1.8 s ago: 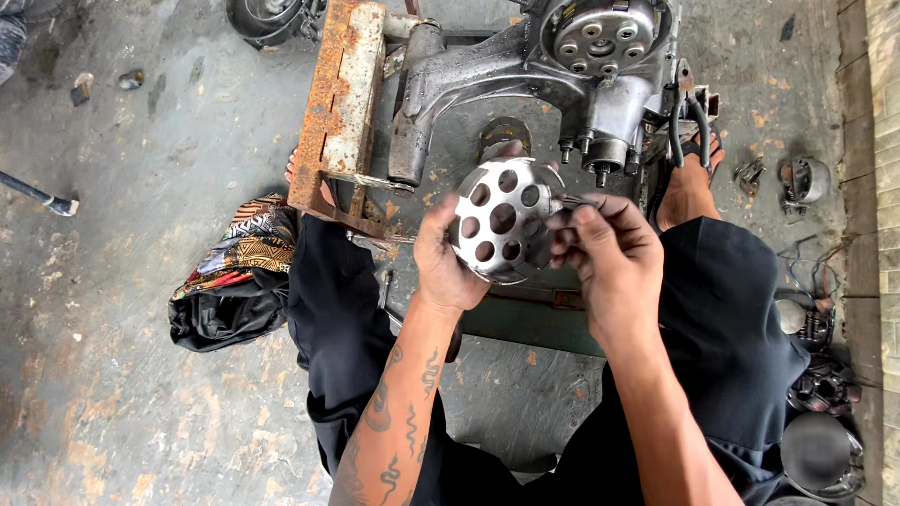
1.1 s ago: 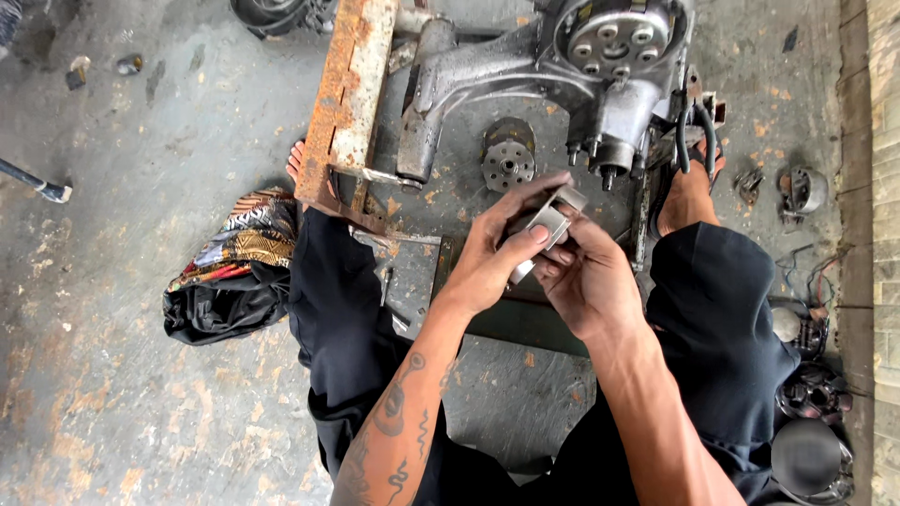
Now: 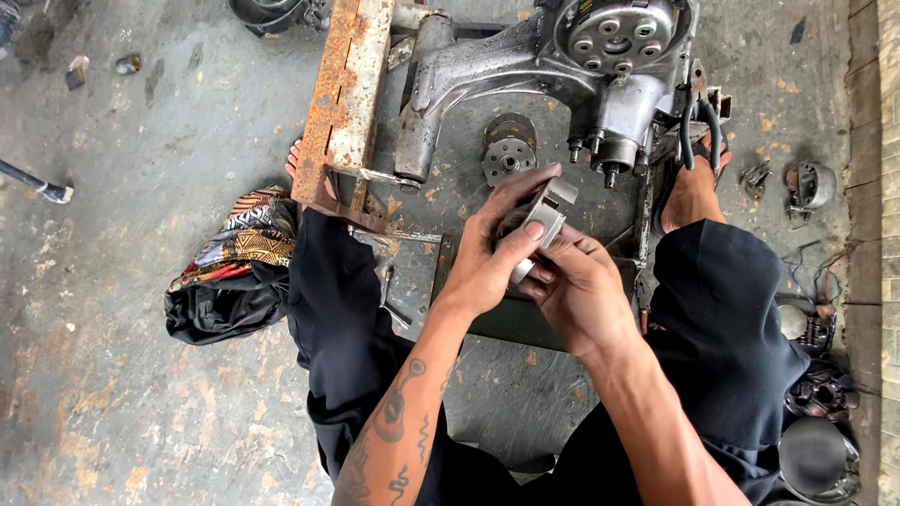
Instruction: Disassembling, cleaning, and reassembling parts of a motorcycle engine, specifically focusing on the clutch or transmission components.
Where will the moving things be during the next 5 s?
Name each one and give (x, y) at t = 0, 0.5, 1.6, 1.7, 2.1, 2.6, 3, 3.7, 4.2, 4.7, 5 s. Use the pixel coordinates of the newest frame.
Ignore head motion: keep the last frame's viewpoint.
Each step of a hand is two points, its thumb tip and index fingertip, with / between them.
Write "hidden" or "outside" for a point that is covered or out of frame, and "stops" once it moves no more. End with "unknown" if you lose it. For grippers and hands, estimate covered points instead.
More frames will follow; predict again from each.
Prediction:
perforated metal clutch basket: (534, 229) (510, 220) (526, 226) stops
small folded piece of sandpaper: hidden (543, 225) hidden hidden (567, 218) (562, 223) stops
left hand: (544, 229)/(556, 167) (468, 165)/(516, 155) (522, 212)/(545, 163) (522, 222)/(544, 161) (516, 232)/(539, 162) (527, 247)/(551, 176) (532, 247)/(554, 177) (519, 233)/(536, 167) (524, 238)/(537, 174) (533, 247)/(550, 179) (530, 240)/(546, 176)
right hand: (533, 233)/(525, 239) (544, 237)/(540, 228) (533, 229)/(521, 226) (550, 234)/(537, 230) (577, 229)/(588, 219) (585, 230)/(578, 216) (557, 235)/(555, 214) (580, 234)/(566, 219) (577, 236)/(563, 222) stops

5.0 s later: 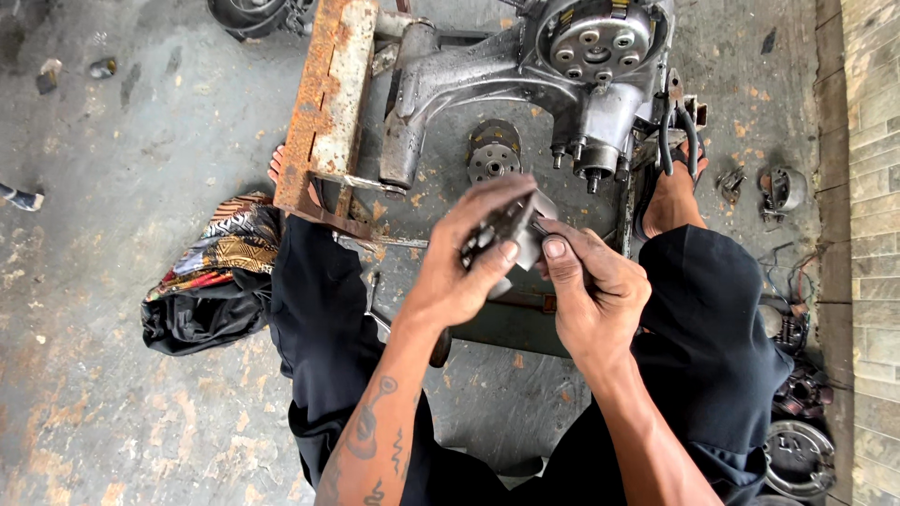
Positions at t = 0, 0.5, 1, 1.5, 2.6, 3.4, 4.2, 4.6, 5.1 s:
perforated metal clutch basket: (509, 238) (502, 230) (506, 235) (507, 234) (508, 228) (508, 228) (535, 233) (537, 241) (510, 223)
small folded piece of sandpaper: (541, 229) (555, 224) (538, 228) (538, 228) (530, 232) (523, 241) (542, 245) (542, 234) (592, 213)
left hand: (516, 246)/(531, 183) (484, 241)/(510, 171) (511, 246)/(528, 176) (511, 246)/(526, 176) (493, 206)/(512, 169) (504, 227)/(509, 166) (569, 284)/(544, 173) (565, 285)/(552, 189) (553, 274)/(508, 157)
right hand: (556, 240)/(543, 226) (568, 238)/(555, 220) (551, 240)/(539, 223) (552, 237)/(538, 225) (536, 234)/(540, 224) (528, 238)/(537, 248) (556, 245)/(562, 259) (551, 234)/(574, 240) (598, 226)/(610, 223)

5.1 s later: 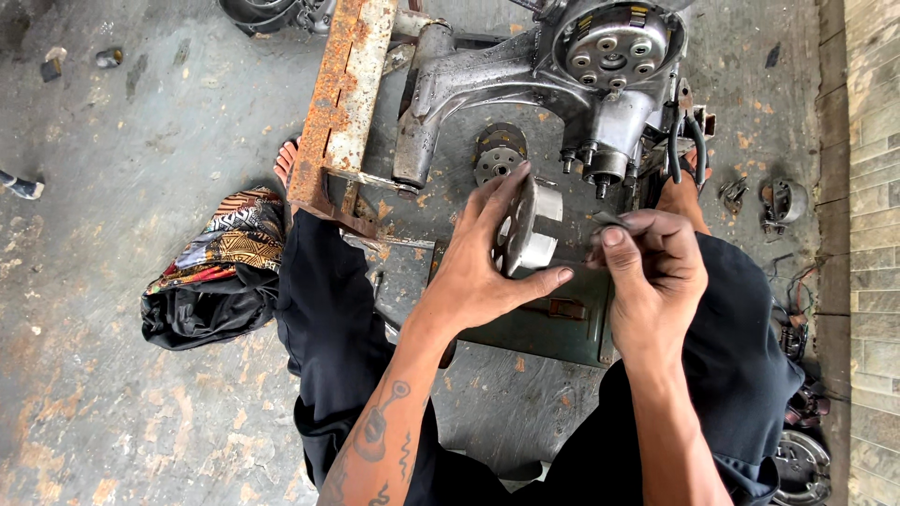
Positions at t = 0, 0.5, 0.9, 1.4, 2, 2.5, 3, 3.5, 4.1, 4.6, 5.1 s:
perforated metal clutch basket: (529, 226) (534, 226) (524, 223) (528, 228) (536, 237) (522, 227) (499, 220) (511, 242) (462, 218) stops
small folded piece of sandpaper: (607, 219) (572, 237) (575, 233) (579, 236) (552, 246) (583, 244) (558, 238) (577, 230) (530, 237) (502, 265) (528, 246)
left hand: (571, 278)/(528, 161) (557, 276)/(541, 161) (545, 274)/(539, 166) (556, 272)/(525, 154) (560, 290)/(541, 171) (554, 271)/(521, 165) (470, 209)/(470, 167) (449, 207)/(474, 197) (431, 193)/(416, 155) (479, 229)/(403, 162) (409, 183)/(404, 195)
right hand: (614, 232)/(626, 229) (566, 244)/(587, 233) (570, 237)/(589, 235) (588, 244)/(596, 233) (566, 255)/(558, 245) (599, 243)/(588, 238) (572, 244)/(557, 235) (608, 234)/(573, 234) (535, 246)/(529, 240) (513, 268)/(510, 258) (544, 252)/(549, 243)

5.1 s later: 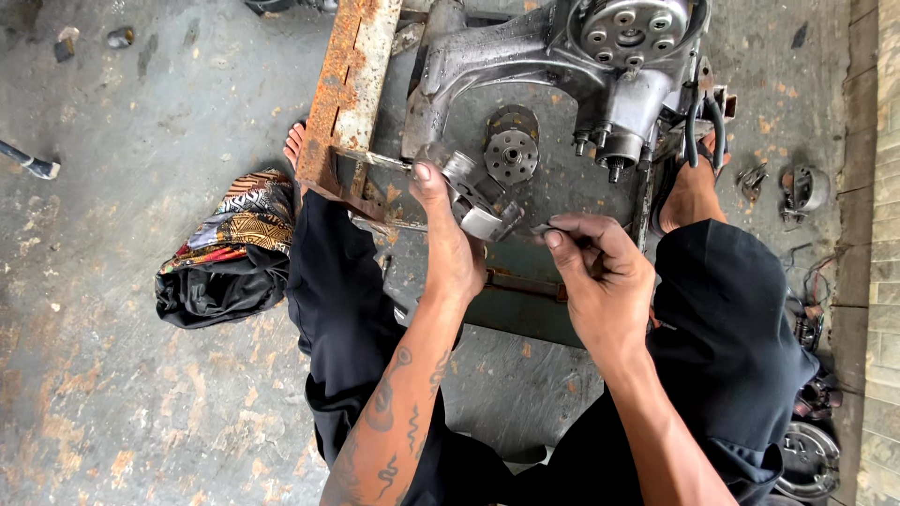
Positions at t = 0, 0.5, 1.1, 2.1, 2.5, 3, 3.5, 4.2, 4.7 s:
small folded piece of sandpaper: (543, 229) (529, 238) (562, 217) (582, 201) (535, 229) (563, 221) (532, 224) (532, 218) (560, 207)
left hand: (422, 161)/(416, 176) (449, 178)/(401, 149) (470, 188)/(402, 154) (429, 183)/(426, 158) (408, 174)/(463, 149) (416, 172)/(454, 176) (409, 168)/(457, 157) (428, 170)/(459, 159) (430, 139)/(468, 144)
right hand: (560, 236)/(564, 226) (537, 248)/(543, 230) (562, 224)/(573, 222) (586, 204)/(594, 204) (544, 237)/(551, 233) (576, 227)/(567, 215) (535, 230)/(547, 227) (533, 222)/(547, 220) (569, 211)/(566, 211)

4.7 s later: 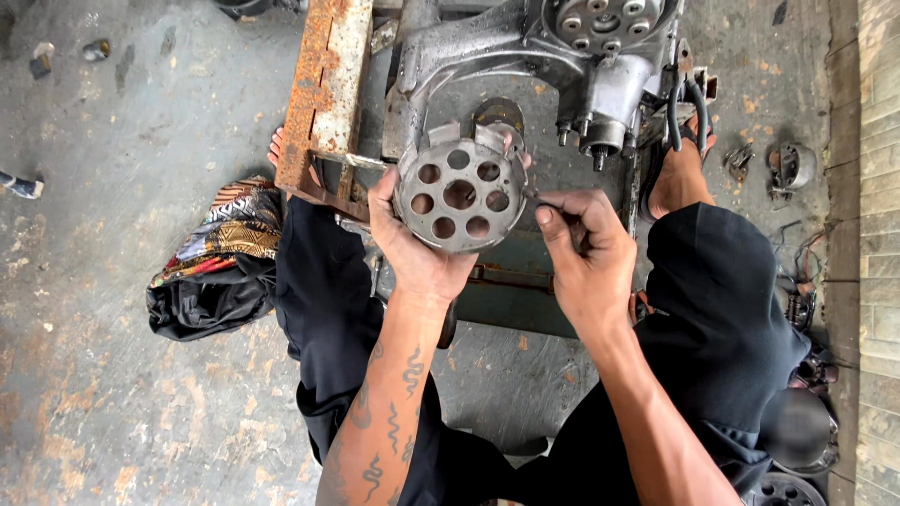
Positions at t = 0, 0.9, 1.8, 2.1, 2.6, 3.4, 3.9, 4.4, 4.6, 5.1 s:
perforated metal clutch basket: (460, 191) (467, 197) (488, 218) (482, 214) (504, 206) (535, 215) (537, 212) (507, 194) (517, 207) (525, 206)
small folded piece of sandpaper: (537, 201) (551, 206) (556, 201) (636, 189) (571, 207) (603, 197) (580, 196) (574, 203) (541, 209) (539, 204)
left hand: (397, 140)/(437, 143) (407, 145)/(467, 139) (445, 149)/(479, 154) (434, 160)/(467, 161) (493, 195)/(479, 177) (516, 212)/(528, 200) (509, 207)/(534, 203) (467, 210)/(494, 181) (495, 223)/(513, 182) (529, 223)/(523, 183)
right hand: (546, 205)/(543, 205) (556, 211)/(565, 204) (564, 200)/(561, 196) (647, 185)/(637, 190) (585, 211)/(575, 213) (613, 208)/(613, 209) (592, 203)/(584, 185) (590, 208)/(579, 205) (547, 215)/(556, 212) (538, 205)/(556, 209)

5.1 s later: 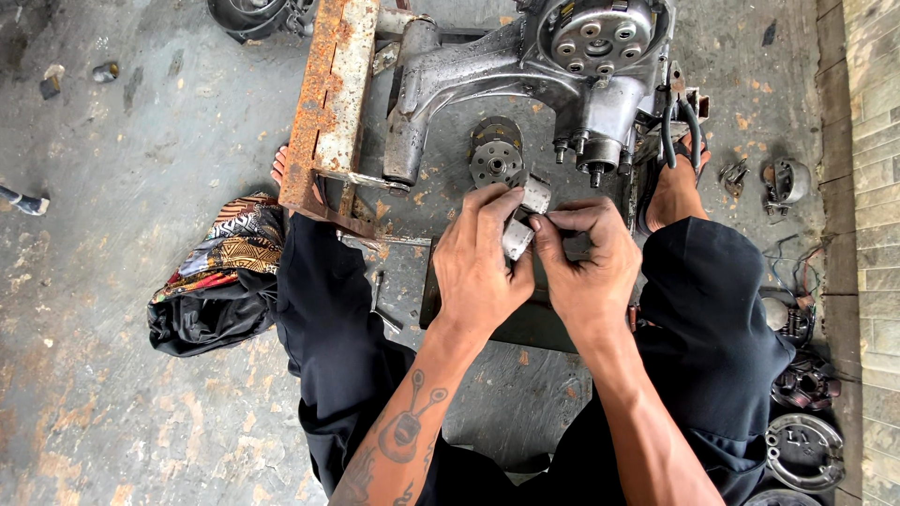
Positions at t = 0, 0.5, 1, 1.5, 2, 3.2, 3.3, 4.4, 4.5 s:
perforated metal clutch basket: (522, 216) (493, 204) (493, 211) (492, 231) (502, 244) (482, 236) (485, 238) (470, 238) (468, 236)
small folded piece of sandpaper: (536, 215) (538, 219) (514, 233) (520, 230) (507, 247) (484, 260) stops
left hand: (526, 234)/(519, 195) (489, 236)/(482, 175) (487, 231)/(487, 178) (480, 201)/(485, 175) (493, 193)/(510, 175) (465, 190)/(479, 173) (468, 191)/(482, 177) (484, 184)/(464, 181) (482, 191)/(461, 188)
right hand: (535, 216)/(552, 219) (548, 228)/(560, 228) (532, 235)/(515, 227) (533, 237)/(534, 229) (511, 249)/(531, 231) (496, 260)/(484, 251) (494, 261)/(481, 253) (488, 263)/(492, 262) (490, 268)/(494, 269)

